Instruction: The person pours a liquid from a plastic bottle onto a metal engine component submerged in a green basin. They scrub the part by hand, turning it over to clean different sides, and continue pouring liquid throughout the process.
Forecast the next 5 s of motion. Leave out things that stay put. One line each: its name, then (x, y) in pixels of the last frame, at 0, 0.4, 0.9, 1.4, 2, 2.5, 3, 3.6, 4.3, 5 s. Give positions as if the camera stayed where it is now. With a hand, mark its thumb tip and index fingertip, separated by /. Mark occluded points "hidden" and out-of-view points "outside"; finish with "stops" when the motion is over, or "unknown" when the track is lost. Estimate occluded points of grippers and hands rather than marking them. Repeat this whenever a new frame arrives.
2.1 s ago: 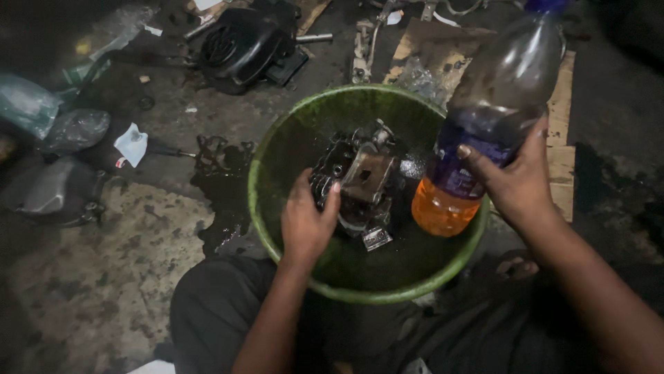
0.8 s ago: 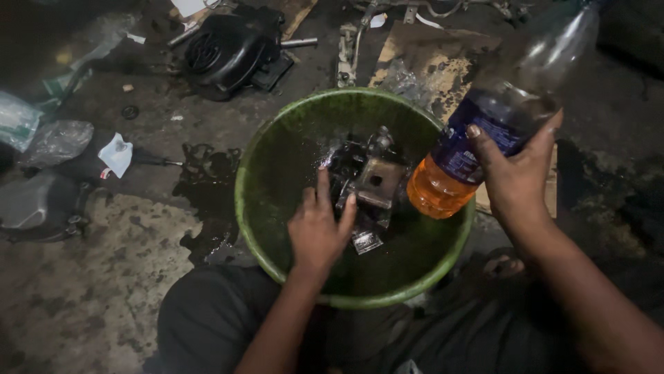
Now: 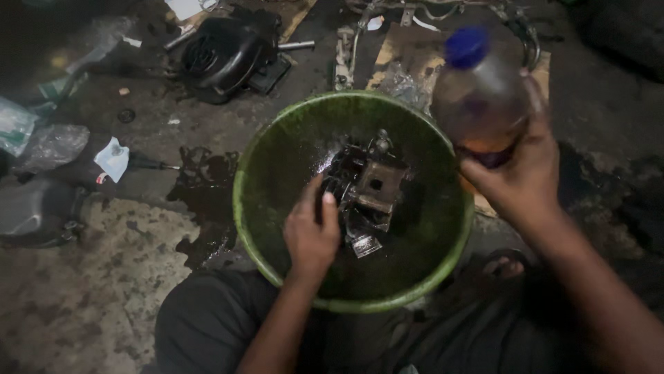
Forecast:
plastic bottle with purple label and blue cap: (481, 112) (486, 122) (490, 108) (482, 110) (495, 118) (489, 125) (499, 126) (501, 122) (507, 122) (512, 133)
metal engine cylinder head: (366, 191) (365, 193) (363, 194) (363, 197) (361, 193) (362, 198) (363, 199) (380, 217) (373, 216) (376, 232)
left hand: (326, 195)/(317, 179) (327, 190)/(330, 175) (325, 188)/(333, 168) (336, 192)/(332, 169) (338, 204)/(327, 170) (351, 196)/(328, 186) (335, 215)/(323, 183) (366, 221)/(348, 191) (343, 237)/(352, 185) (347, 251)/(358, 213)
right hand: (460, 160)/(527, 76) (473, 160)/(442, 120) (462, 154)/(436, 123) (453, 147)/(427, 123) (464, 161)/(449, 127) (467, 165)/(441, 133) (477, 162)/(451, 124) (477, 161)/(456, 125) (466, 166)/(441, 143) (500, 179)/(461, 150)

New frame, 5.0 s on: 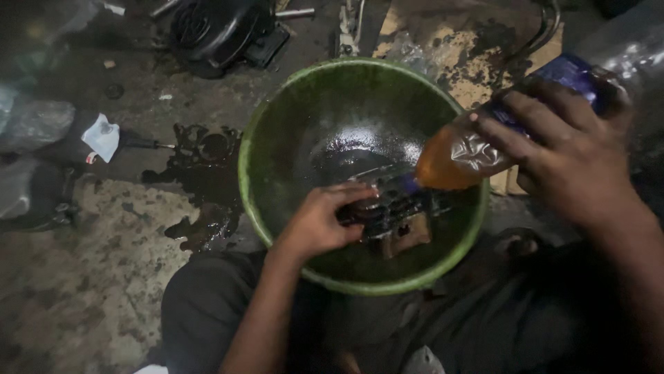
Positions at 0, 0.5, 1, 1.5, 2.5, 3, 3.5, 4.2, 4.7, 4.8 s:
plastic bottle with purple label and blue cap: (550, 104) (542, 90) (558, 121) (546, 117) (525, 104) stops
metal engine cylinder head: (392, 211) (389, 204) (386, 205) (390, 217) (395, 185) (398, 193) (401, 196) (404, 191) (406, 186) (404, 185)
left hand: (361, 230)/(373, 190) (345, 215)/(347, 183) (340, 215)/(338, 185) (362, 242)/(362, 185) (386, 205)/(345, 183) (381, 227)/(352, 189) (376, 236)/(357, 191) (386, 225)/(362, 184) (395, 224)/(369, 193) (393, 227)/(369, 193)
right hand: (524, 157)/(486, 125) (518, 130)/(570, 66) (560, 114)/(612, 115) (518, 124)/(598, 79) (566, 80)/(650, 40) (397, 221)/(395, 205) (388, 241)/(386, 228) (392, 221)/(383, 215) (394, 227)/(388, 217) (397, 225)/(393, 223)

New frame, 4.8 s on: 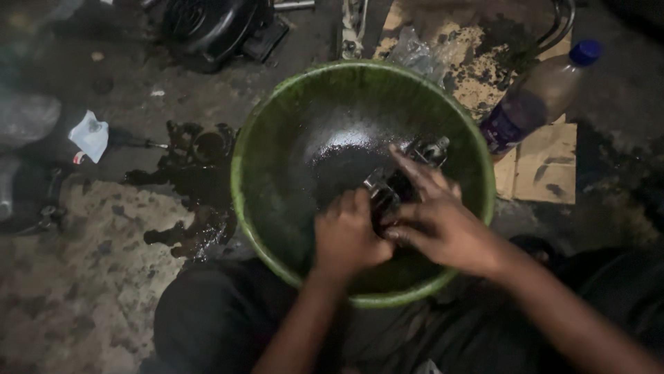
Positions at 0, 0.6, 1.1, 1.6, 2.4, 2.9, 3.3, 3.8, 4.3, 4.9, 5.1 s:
metal engine cylinder head: (403, 191) (404, 199) (404, 197) (405, 196) (400, 191) (402, 205) (405, 210) (405, 211) (395, 202) (387, 208) (390, 212)
left hand: (390, 234)/(365, 199) (390, 231)/(367, 193) (388, 228)/(366, 187) (390, 224)/(359, 186) (392, 220)/(359, 191) (391, 230)/(366, 195) (389, 243)/(375, 193) (395, 234)/(376, 197) (391, 223)/(350, 176) (386, 220)/(354, 176) (384, 235)/(366, 185)
right hand: (395, 237)/(391, 234) (395, 224)/(407, 214) (410, 224)/(398, 196) (402, 208)/(391, 182) (393, 206)/(415, 145) (404, 196)/(394, 183) (416, 224)/(392, 199) (420, 202)/(401, 186) (406, 185)/(407, 152) (393, 178)/(389, 166) (400, 185)/(390, 177)

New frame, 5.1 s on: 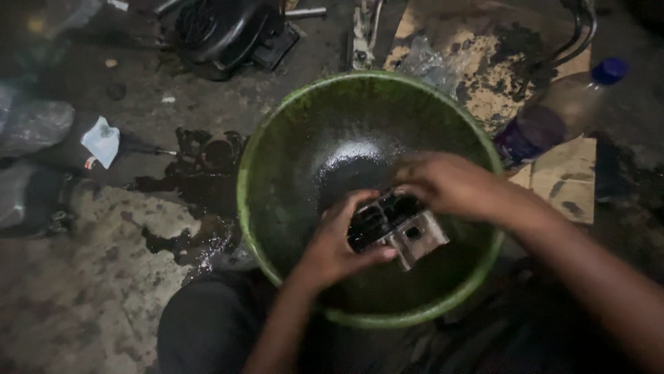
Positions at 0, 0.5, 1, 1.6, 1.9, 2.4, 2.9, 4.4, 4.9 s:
metal engine cylinder head: (396, 223) (395, 225) (396, 222) (405, 230) (399, 220) (428, 128) (445, 195) (365, 179) (380, 180)
left hand: (389, 247)/(372, 195) (353, 212)/(362, 212) (334, 205)/(340, 226) (354, 212)/(370, 217) (356, 203)/(347, 185) (396, 208)/(312, 124) (366, 270)/(323, 230) (327, 228)/(342, 231) (373, 246)/(327, 190)
right hand: (406, 196)/(396, 188) (408, 199)/(398, 189) (421, 164)/(406, 173) (448, 184)/(446, 184) (444, 187)/(442, 190) (538, 82)/(572, 65) (606, 175)/(630, 134) (457, 154)/(440, 159) (489, 128)/(490, 147)

